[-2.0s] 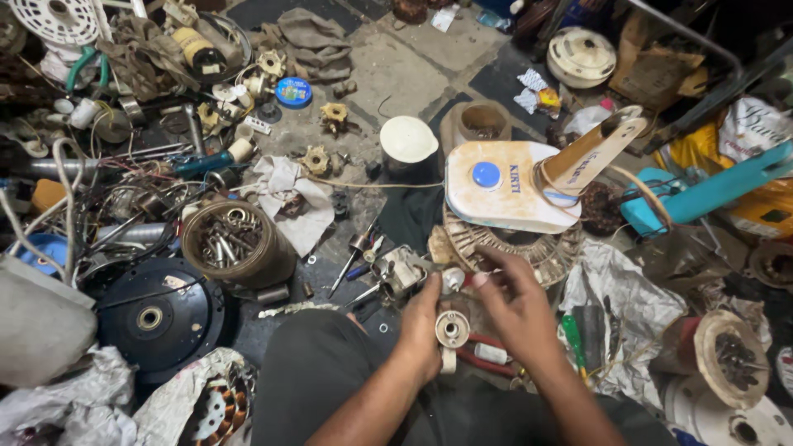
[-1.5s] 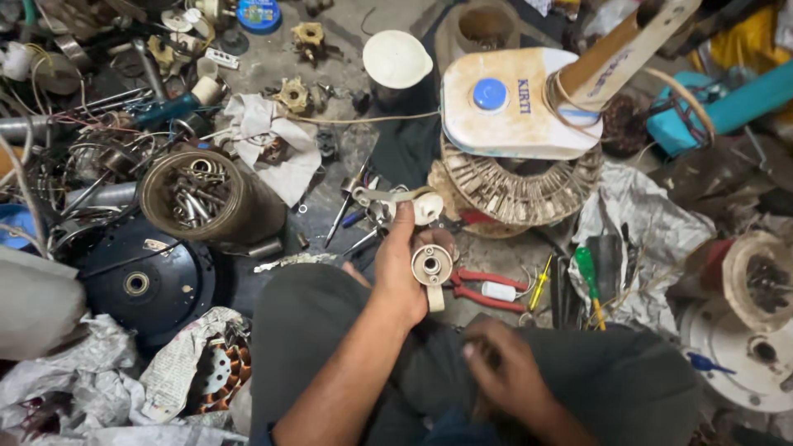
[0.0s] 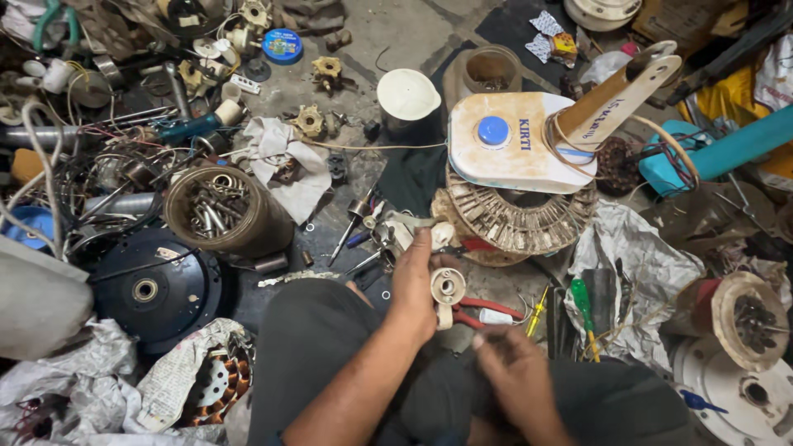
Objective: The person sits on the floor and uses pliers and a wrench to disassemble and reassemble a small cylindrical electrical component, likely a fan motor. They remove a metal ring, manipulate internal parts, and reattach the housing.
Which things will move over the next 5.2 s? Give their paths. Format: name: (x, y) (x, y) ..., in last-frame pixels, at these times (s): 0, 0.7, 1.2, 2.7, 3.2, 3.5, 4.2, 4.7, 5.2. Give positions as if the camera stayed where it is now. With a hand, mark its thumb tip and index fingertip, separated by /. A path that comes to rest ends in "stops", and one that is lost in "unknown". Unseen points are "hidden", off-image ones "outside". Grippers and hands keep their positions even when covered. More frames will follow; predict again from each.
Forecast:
cream plastic cylindrical housing with tab: (447, 286) (457, 294) (450, 292) (456, 296) stops
left hand: (422, 230)/(447, 235) (435, 240)/(448, 251) (422, 240)/(437, 249) (429, 242)/(451, 244) stops
right hand: (475, 347)/(476, 340) (463, 320)/(470, 311) (472, 318)/(478, 311) (484, 318)/(484, 300) (464, 335)/(467, 319) (458, 327)/(471, 300) (466, 314)/(476, 309) (463, 312)/(475, 314) (516, 346)/(505, 334)

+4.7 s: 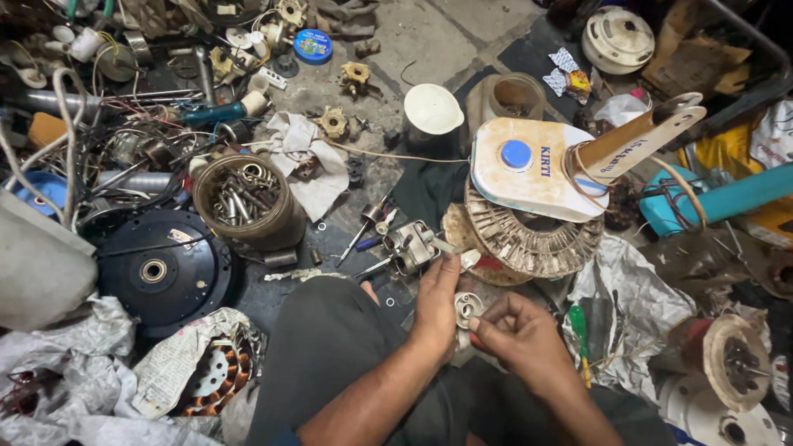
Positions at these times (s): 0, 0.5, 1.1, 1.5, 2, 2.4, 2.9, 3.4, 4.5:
right hand: (475, 323)/(485, 326) (516, 362)/(505, 349) (497, 374)/(482, 365) (497, 338)/(494, 326) (476, 335)/(476, 325) (473, 337)/(475, 328) (479, 338)/(481, 318) (476, 278)/(473, 239) (489, 344)/(484, 326)

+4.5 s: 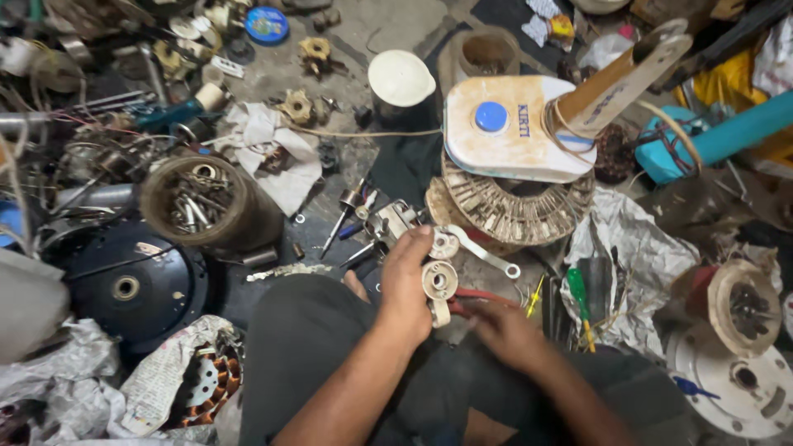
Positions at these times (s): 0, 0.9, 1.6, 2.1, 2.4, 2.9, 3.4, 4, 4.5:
cream plastic cylindrical housing with tab: (439, 281) (413, 272) (396, 256) (379, 246) (368, 248) (359, 244) (361, 243) (437, 237) (457, 250)
round plastic crank disc with link arm: (444, 244) (418, 230) (409, 218) (388, 196) (369, 204) (361, 207) (364, 205) (435, 201) (464, 208)
left hand: (426, 231)/(436, 231) (398, 214)/(417, 222) (393, 200)/(410, 214) (368, 181)/(388, 193) (350, 191)/(367, 192) (343, 195)/(358, 195) (346, 194)/(360, 195) (418, 188)/(429, 190) (445, 196)/(456, 196)
right hand: (475, 320)/(471, 301) (470, 342)/(475, 333) (463, 358)/(464, 352) (457, 348)/(462, 342) (416, 280)/(404, 266) (409, 277)/(403, 271) (494, 291)/(492, 284) (465, 287)/(480, 237) (521, 213)/(526, 194)

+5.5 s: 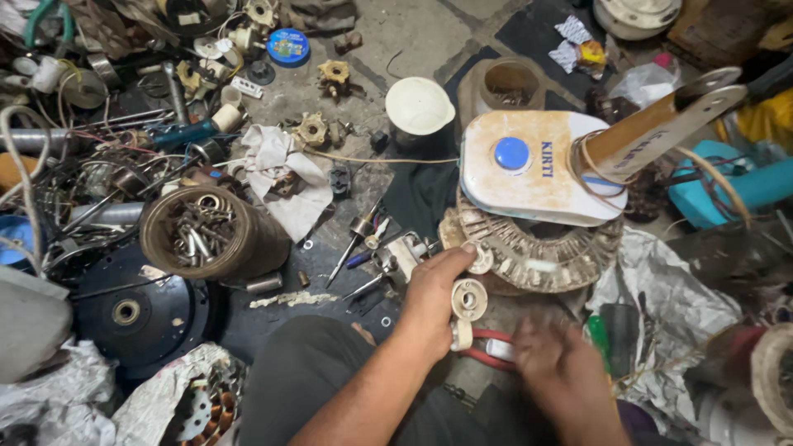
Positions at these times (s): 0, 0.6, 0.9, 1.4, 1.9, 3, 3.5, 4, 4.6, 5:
cream plastic cylindrical housing with tab: (468, 300) (461, 263) (466, 253) (474, 252) (478, 255) (481, 261) (485, 264) (490, 269) stops
round plastic crank disc with link arm: (478, 258) (468, 221) (474, 210) (481, 210) (485, 213) (488, 216) (494, 220) (503, 229) (516, 226) (515, 227)
left hand: (468, 248)/(482, 249) (457, 216)/(471, 217) (463, 205)/(474, 212) (469, 204)/(479, 206) (471, 206)/(485, 209) (474, 210)/(490, 214) (482, 215)/(497, 214) (486, 216)/(505, 219) stops
right hand: (544, 319)/(534, 316) (518, 346)/(502, 333) (539, 344)/(522, 335) (542, 350)/(528, 342) (505, 287)/(504, 273) (534, 249)/(533, 230) (557, 206)/(573, 164) (516, 245)/(505, 204) (519, 250)/(527, 207) (520, 252)/(527, 212)

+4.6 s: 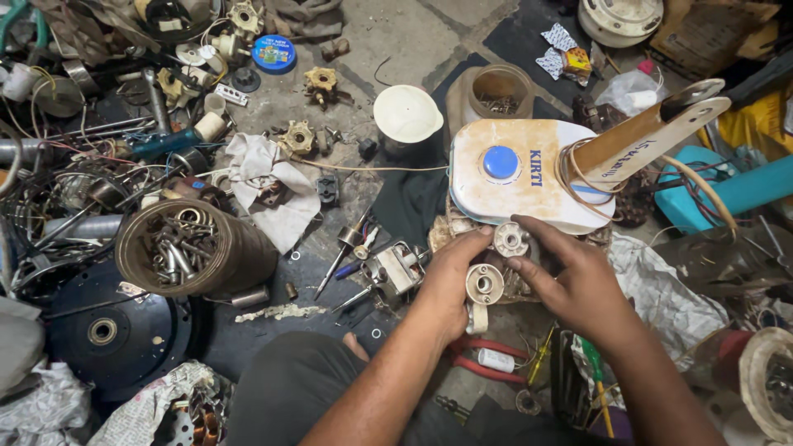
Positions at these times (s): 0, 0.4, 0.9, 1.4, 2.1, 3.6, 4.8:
cream plastic cylindrical housing with tab: (484, 285) (487, 285) (484, 281) (476, 285) (477, 295) (490, 301) (487, 305)
round plastic crank disc with link arm: (511, 240) (510, 241) (519, 255) (490, 280) (484, 284) (497, 285) (498, 267)
left hand: (483, 231)/(501, 230) (485, 231)/(500, 227) (479, 227)/(501, 229) (475, 229)/(495, 232) (475, 231)/(486, 240) (488, 247)/(500, 245) (490, 241)/(487, 234)
right hand: (514, 265)/(522, 220) (515, 267)/(521, 226) (522, 283)/(530, 233) (494, 311)/(500, 255) (490, 312)/(496, 262) (502, 309)/(504, 261) (503, 269)/(478, 254)

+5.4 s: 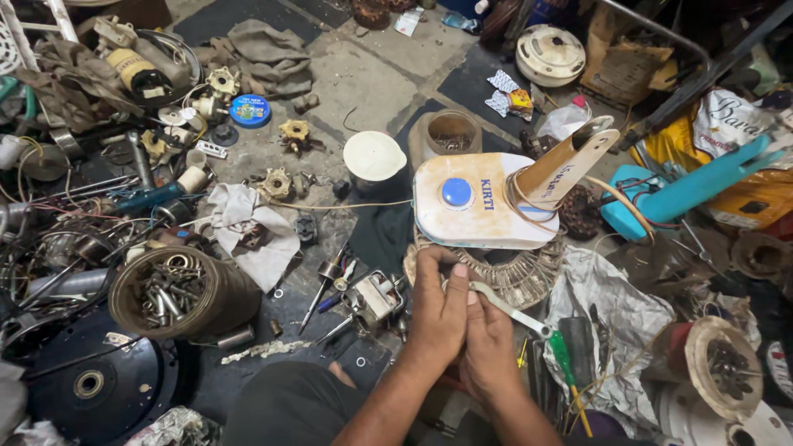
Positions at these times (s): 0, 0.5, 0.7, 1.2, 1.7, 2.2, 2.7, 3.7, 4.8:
cream plastic cylindrical housing with tab: (459, 336) (462, 349) (463, 354) (464, 366) (490, 369) (503, 368) (516, 367) (473, 385) (425, 404)
round plastic crank disc with link arm: (467, 291) (464, 316) (458, 326) (457, 337) (486, 341) (501, 339) (517, 341) (472, 349) (428, 392)
small metal fan motor with shaft: (374, 299) (374, 299) (374, 299) (374, 299) (374, 299) (374, 299) (381, 297) (299, 394) outside
left hand: (462, 268)/(453, 259) (466, 317)/(456, 288) (451, 324)/(447, 308) (449, 339)/(446, 320) (400, 337)/(393, 314) (332, 347)/(329, 291) (370, 337)/(367, 268) outside/(309, 341) outside/(283, 393)
right hand: (473, 295)/(456, 276) (474, 320)/(462, 302) (468, 330)/(454, 316) (470, 340)/(455, 320) (501, 338)/(483, 323) (515, 339)/(499, 319) (530, 340)/(514, 324) (491, 345)/(464, 329) (435, 393)/(426, 391)

